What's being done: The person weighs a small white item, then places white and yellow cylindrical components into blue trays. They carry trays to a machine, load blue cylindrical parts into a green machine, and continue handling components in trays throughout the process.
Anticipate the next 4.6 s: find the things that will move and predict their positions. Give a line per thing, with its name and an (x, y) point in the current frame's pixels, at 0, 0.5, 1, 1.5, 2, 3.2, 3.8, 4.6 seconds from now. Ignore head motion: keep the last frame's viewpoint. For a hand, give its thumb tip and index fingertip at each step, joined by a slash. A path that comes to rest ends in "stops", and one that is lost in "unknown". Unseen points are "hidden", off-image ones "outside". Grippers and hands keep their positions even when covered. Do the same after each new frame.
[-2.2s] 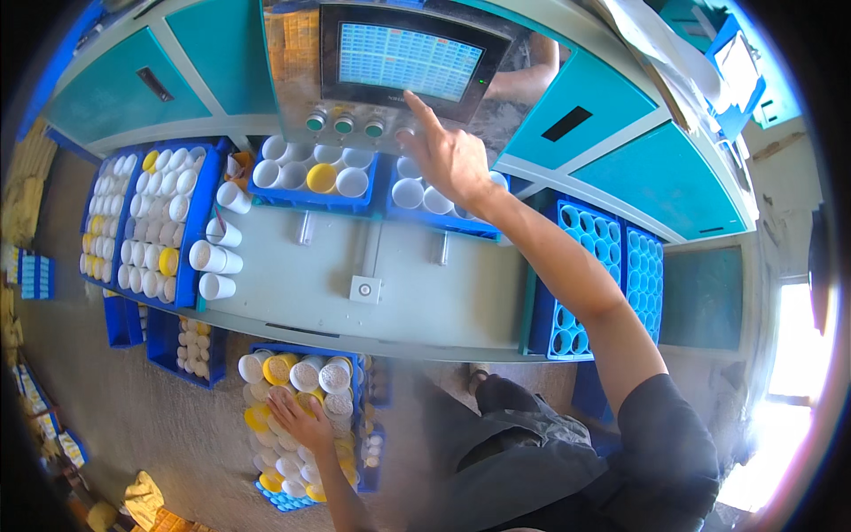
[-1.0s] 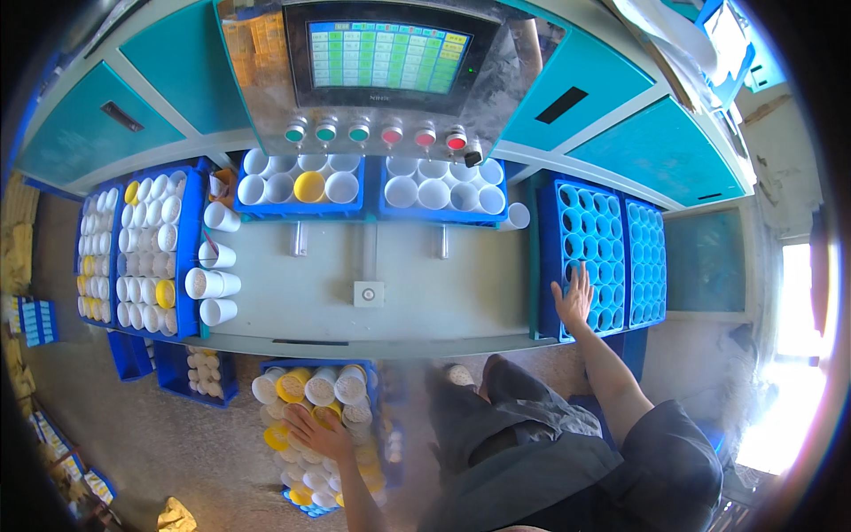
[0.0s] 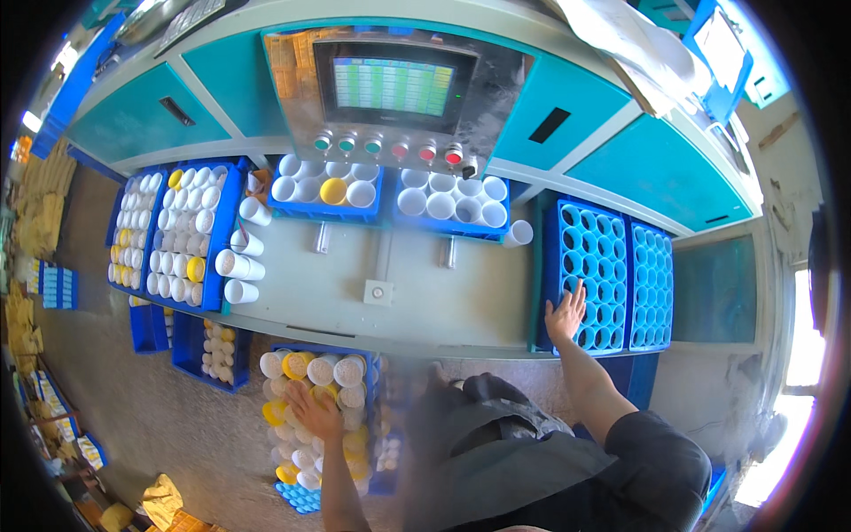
left hand: (322, 394)/(299, 382) (311, 387)/(290, 377) (358, 338)/(340, 326) (576, 330)/(576, 304) (578, 329)/(571, 314) (333, 383)/(304, 379) stops
right hand: (550, 304)/(567, 291) (544, 303)/(563, 287) (558, 388)/(568, 371) (618, 365)/(626, 351) (604, 312)/(614, 290) (441, 160)/(444, 118) stops

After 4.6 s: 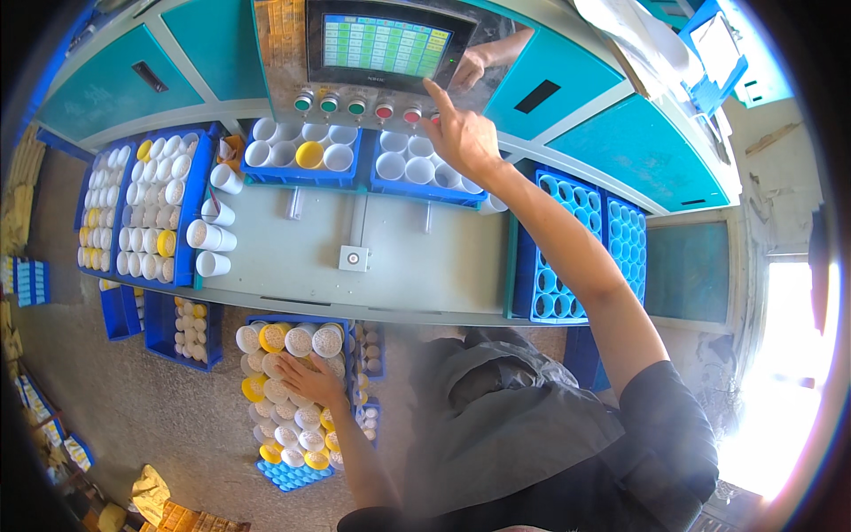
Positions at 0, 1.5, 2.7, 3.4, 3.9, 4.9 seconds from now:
bunch of light blue cups: (630, 273) (630, 273) (649, 290) (583, 280) (590, 281) (590, 281)
bunch of light blue cups: (625, 225) (625, 225) (625, 225) (625, 225) (623, 230) (612, 213)
left hand: (310, 354)/(283, 353) (525, 256)/(522, 238) (622, 306)/(637, 282) (554, 302)/(563, 258) (619, 258)/(624, 228) (612, 225)/(624, 202)
right hand: (425, 124)/(433, 83) (625, 305)/(626, 297) (646, 315)/(649, 288) (580, 307)/(588, 268) (631, 258)/(638, 233) (631, 238)/(638, 209)

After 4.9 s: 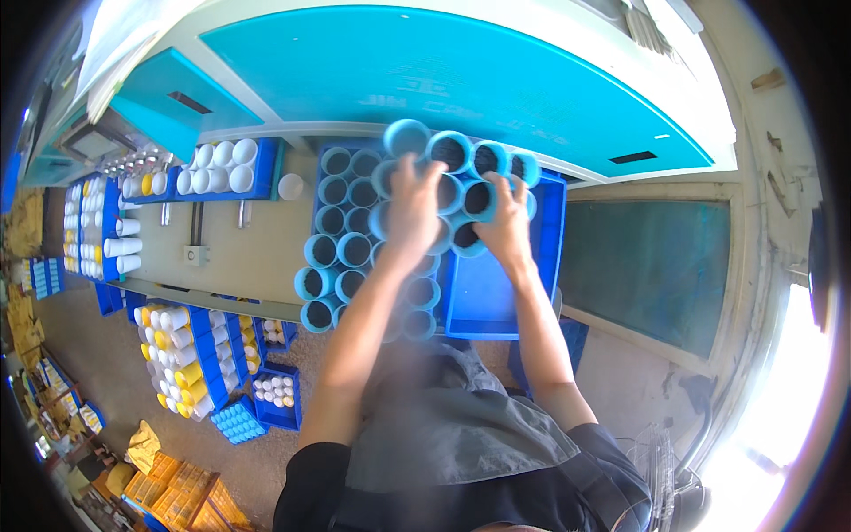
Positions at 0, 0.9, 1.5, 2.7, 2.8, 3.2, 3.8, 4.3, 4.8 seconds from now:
bunch of light blue cups: (359, 289) (359, 289) (362, 291) (383, 446) (384, 438) (376, 376) (367, 353) stops
bunch of light blue cups: (456, 184) (378, 180) (374, 184) (382, 390) (381, 386) (373, 335) stops
blue tray full of light blue cups: (364, 229) (364, 229) (373, 242) (386, 411) (385, 406) (377, 352) (371, 334) stops
left hand: (421, 205)/(441, 167) (357, 205)/(350, 156) (347, 320)/(364, 310) (362, 467)/(370, 452) (364, 462)/(373, 449) (360, 401)/(367, 390) (382, 392)/(389, 392) (438, 430)/(441, 425) (428, 428)/(426, 420)
right hand: (484, 222)/(489, 175) (410, 201)/(418, 162) (386, 174)/(386, 139) (382, 343)/(390, 343) (379, 342)/(389, 343) (370, 305)/(378, 307) (399, 278)/(407, 276) (397, 377)/(400, 370) (384, 371)/(388, 361)

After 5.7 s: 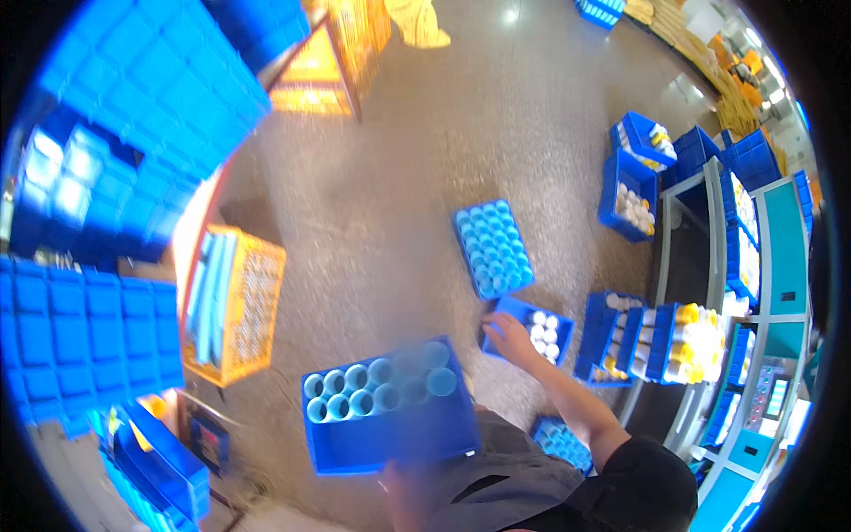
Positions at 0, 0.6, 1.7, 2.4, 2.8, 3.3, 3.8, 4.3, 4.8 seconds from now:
blue tray half filled with cups: (388, 408) (399, 46) outside outside outside outside outside (158, 15) (123, 50)
light blue cup: (314, 386) outside outside outside outside outside outside (162, 11) (127, 47)
pair of light blue cups: (346, 379) (433, 27) outside hidden hidden hidden outside (169, 13) (132, 50)
left hand: (394, 458)/(390, 453) (341, 62)/(338, 68) outside outside outside outside outside (151, 29)/(151, 30) (116, 63)/(117, 64)
right hand: (489, 333)/(488, 324) (454, 39)/(455, 58) outside outside outside outside outside (164, 16)/(164, 19) (130, 53)/(128, 57)

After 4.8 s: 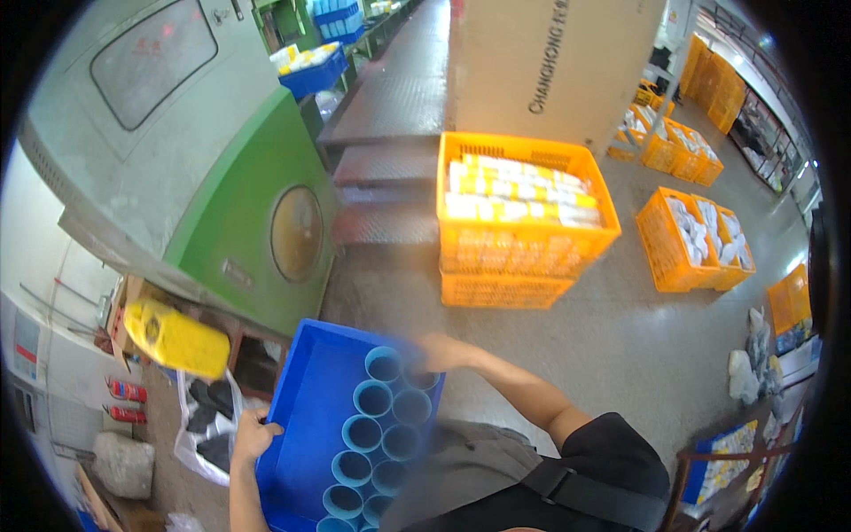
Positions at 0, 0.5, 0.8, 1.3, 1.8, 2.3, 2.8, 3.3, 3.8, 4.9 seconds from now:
blue tray half filled with cups: (348, 432) (323, 196) (328, 114) (339, 46) (371, 6) outside outside outside outside outside
light blue cup: (423, 372) (388, 187) (381, 110) (387, 46) (412, 8) outside outside outside outside outside
pair of light blue cups: (407, 424) (363, 209) (359, 121) (367, 50) (392, 11) outside outside outside outside outside
left hand: (279, 430)/(285, 419) (279, 192)/(286, 191) (292, 114)/(297, 116) (311, 45)/(314, 49) (353, 3)/(357, 7) outside outside outside outside outside
right hand: (413, 369)/(404, 347) (383, 181)/(384, 180) (378, 105)/(379, 109) (384, 43)/(383, 47) (411, 8)/(413, 11) outside outside outside outside outside

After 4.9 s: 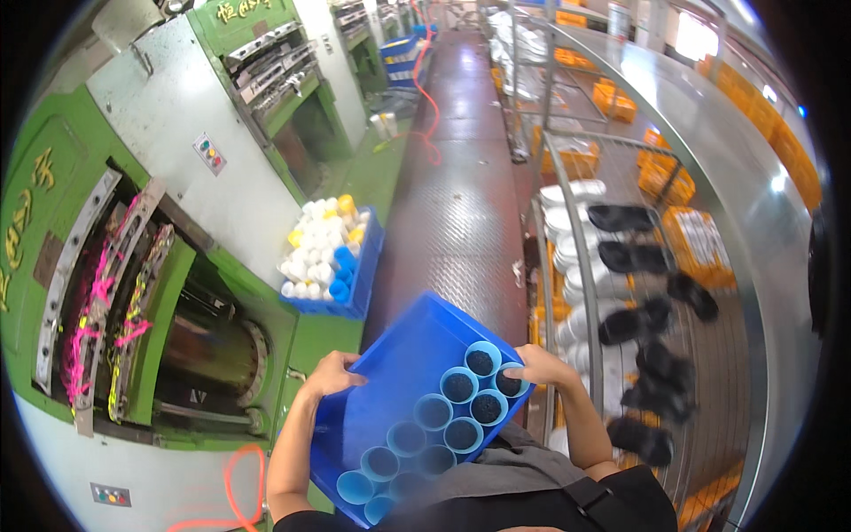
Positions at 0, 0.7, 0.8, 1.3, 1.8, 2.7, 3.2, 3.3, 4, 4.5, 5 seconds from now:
blue tray half filled with cups: (419, 410) (362, 175) (356, 179) (360, 174) (381, 155) (319, 157) (303, 205) (292, 192) stops
light blue cup: (512, 380) (412, 153) (398, 148) (368, 143) (370, 130) (336, 131) (330, 173) (321, 163) (298, 105) (284, 44) (269, 61)
pair of light blue cups: (476, 422) (403, 173) (392, 169) (383, 160) (393, 142) (347, 142) (334, 191) (324, 178) (316, 179) (296, 128) (307, 106)
left hand: (361, 384)/(363, 369) (320, 192)/(320, 191) (312, 186)/(313, 185) (332, 176)/(329, 177) (355, 152)/(351, 158) (282, 178)/(278, 184) (270, 230)/(262, 231) (273, 205)/(261, 203) (329, 172)/(320, 176) (300, 123)/(295, 125) (310, 100)/(306, 103)
right hand: (504, 376)/(507, 371) (404, 137)/(406, 147) (395, 121)/(392, 129) (345, 62)/(343, 58) (339, 67)/(339, 59) (327, 129)/(327, 135) (321, 164)/(321, 170) (317, 159)/(309, 158) (302, 100)/(291, 101) (282, 47)/(279, 40) (276, 66)/(262, 69)

